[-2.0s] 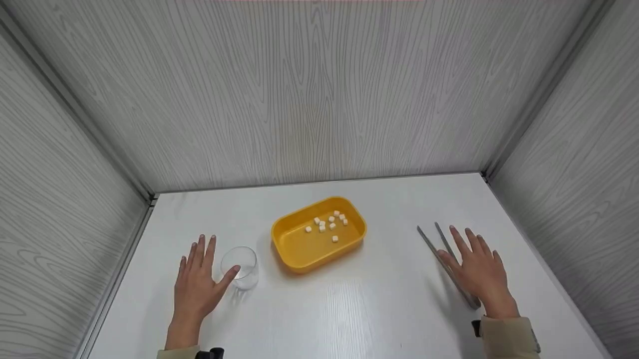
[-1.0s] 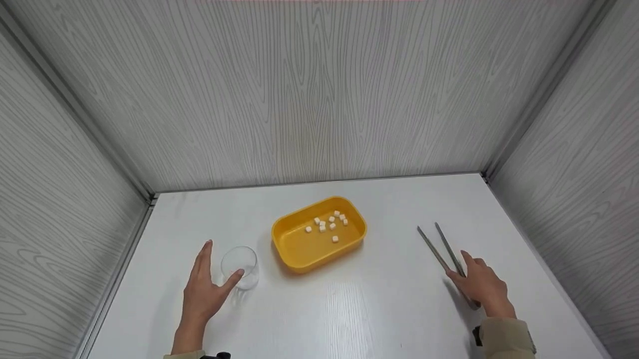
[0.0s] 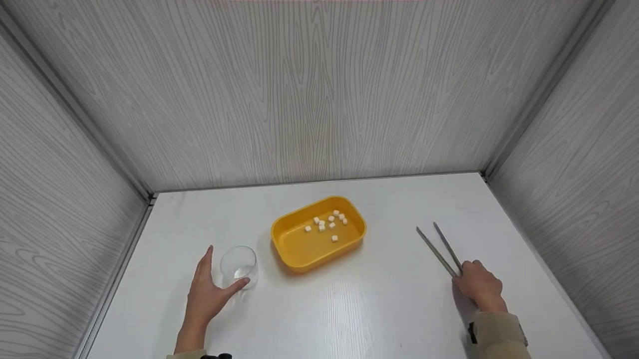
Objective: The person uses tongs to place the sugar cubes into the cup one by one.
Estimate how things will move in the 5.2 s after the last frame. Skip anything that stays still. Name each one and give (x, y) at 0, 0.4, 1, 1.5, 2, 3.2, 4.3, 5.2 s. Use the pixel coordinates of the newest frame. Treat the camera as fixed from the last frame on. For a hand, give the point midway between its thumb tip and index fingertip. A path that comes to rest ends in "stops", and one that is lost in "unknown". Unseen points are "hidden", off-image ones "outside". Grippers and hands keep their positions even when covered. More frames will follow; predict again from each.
metal tongs: (449, 261) (450, 262) (448, 256) (446, 254) (444, 248) (430, 246) (385, 236) (368, 232)
clear glass cup: (240, 268) (240, 268) (240, 268) (239, 268) (240, 267) (250, 270) (281, 286) (296, 286)
right hand: (456, 274) (457, 275) (454, 264) (451, 261) (449, 255) (433, 253) (393, 248) (376, 238)

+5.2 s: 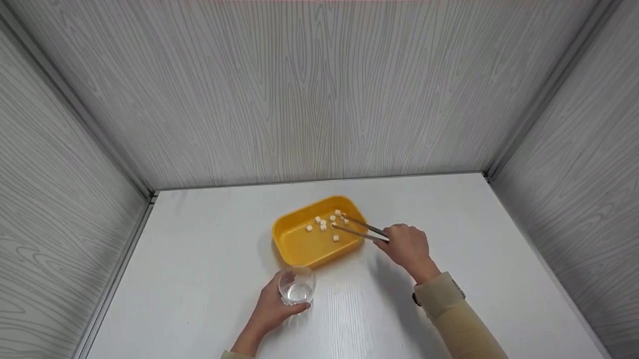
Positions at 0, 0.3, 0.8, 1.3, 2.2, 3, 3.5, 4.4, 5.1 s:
metal tongs: (369, 232) (367, 232) (366, 231) (364, 231) (364, 230) (363, 237) (357, 253) (361, 265) (378, 242)
white sugar cube: (333, 224) (333, 224) (333, 224) (333, 224) (334, 222) (322, 226) (309, 241) hidden hidden
right hand: (377, 239) (373, 236) (371, 234) (369, 233) (371, 234) (373, 245) (370, 262) (372, 271) (390, 253)

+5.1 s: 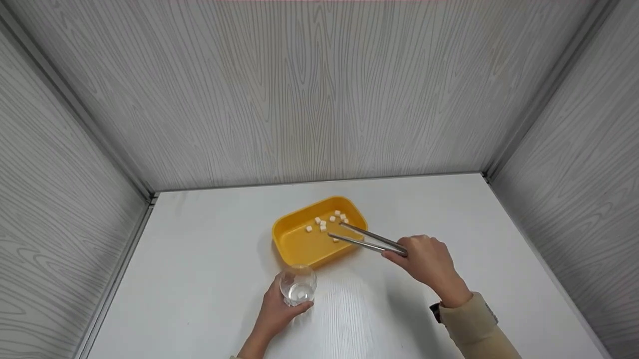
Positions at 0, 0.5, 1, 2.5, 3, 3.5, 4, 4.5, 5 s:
metal tongs: (377, 242) (373, 235) (371, 233) (364, 232) (363, 232) (364, 233) (364, 234) (355, 239) (346, 258)
white sugar cube: (335, 240) (335, 240) (335, 240) (335, 240) (337, 234) (337, 233) (331, 231) (318, 236) (302, 258)
right hand: (390, 254) (385, 244) (382, 237) (373, 232) (371, 231) (373, 233) (374, 236) (372, 244) (364, 261)

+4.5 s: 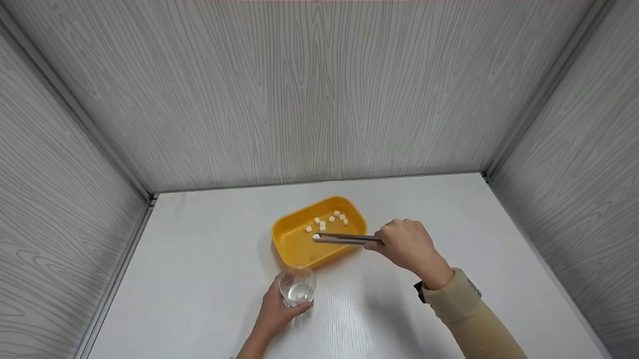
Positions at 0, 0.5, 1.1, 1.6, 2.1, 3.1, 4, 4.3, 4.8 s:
metal tongs: (354, 239) (345, 258) (343, 267) (348, 250) (359, 239) (356, 235) stops
white sugar cube: (316, 236) (301, 259) hidden hidden hidden hidden hidden hidden hidden
right hand: (371, 244) (363, 261) (360, 269) (363, 256) (369, 245) (365, 239) (357, 237) stops

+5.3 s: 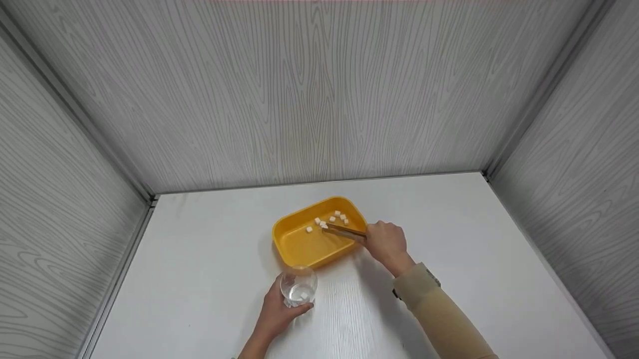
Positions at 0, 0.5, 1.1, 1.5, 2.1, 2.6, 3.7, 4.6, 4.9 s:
metal tongs: (352, 234) (356, 235) (356, 234) (358, 232) (355, 253) (351, 275) (360, 241) (363, 228) (362, 229)
white sugar cube: (324, 226) (327, 226) (325, 224) (319, 221) (306, 246) (302, 273) hidden hidden hidden
right hand: (357, 234) (364, 238) (365, 237) (366, 238) (370, 260) (368, 278) (369, 244) (368, 231) (367, 232)

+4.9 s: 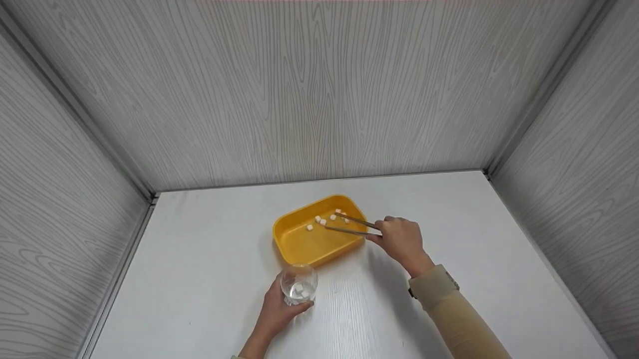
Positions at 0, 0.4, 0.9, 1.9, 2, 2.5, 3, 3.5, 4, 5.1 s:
metal tongs: (362, 227) (355, 228) (353, 228) (353, 229) (353, 229) (354, 226) (355, 229) (357, 242) (358, 267) (362, 270)
white sugar cube: (323, 222) (323, 222) (323, 222) (324, 220) (324, 219) (321, 215) (317, 216) (313, 228) (308, 255) hidden
right hand: (367, 230) (359, 229) (358, 229) (358, 230) (358, 230) (360, 229) (364, 236) (369, 250) (368, 271) (372, 276)

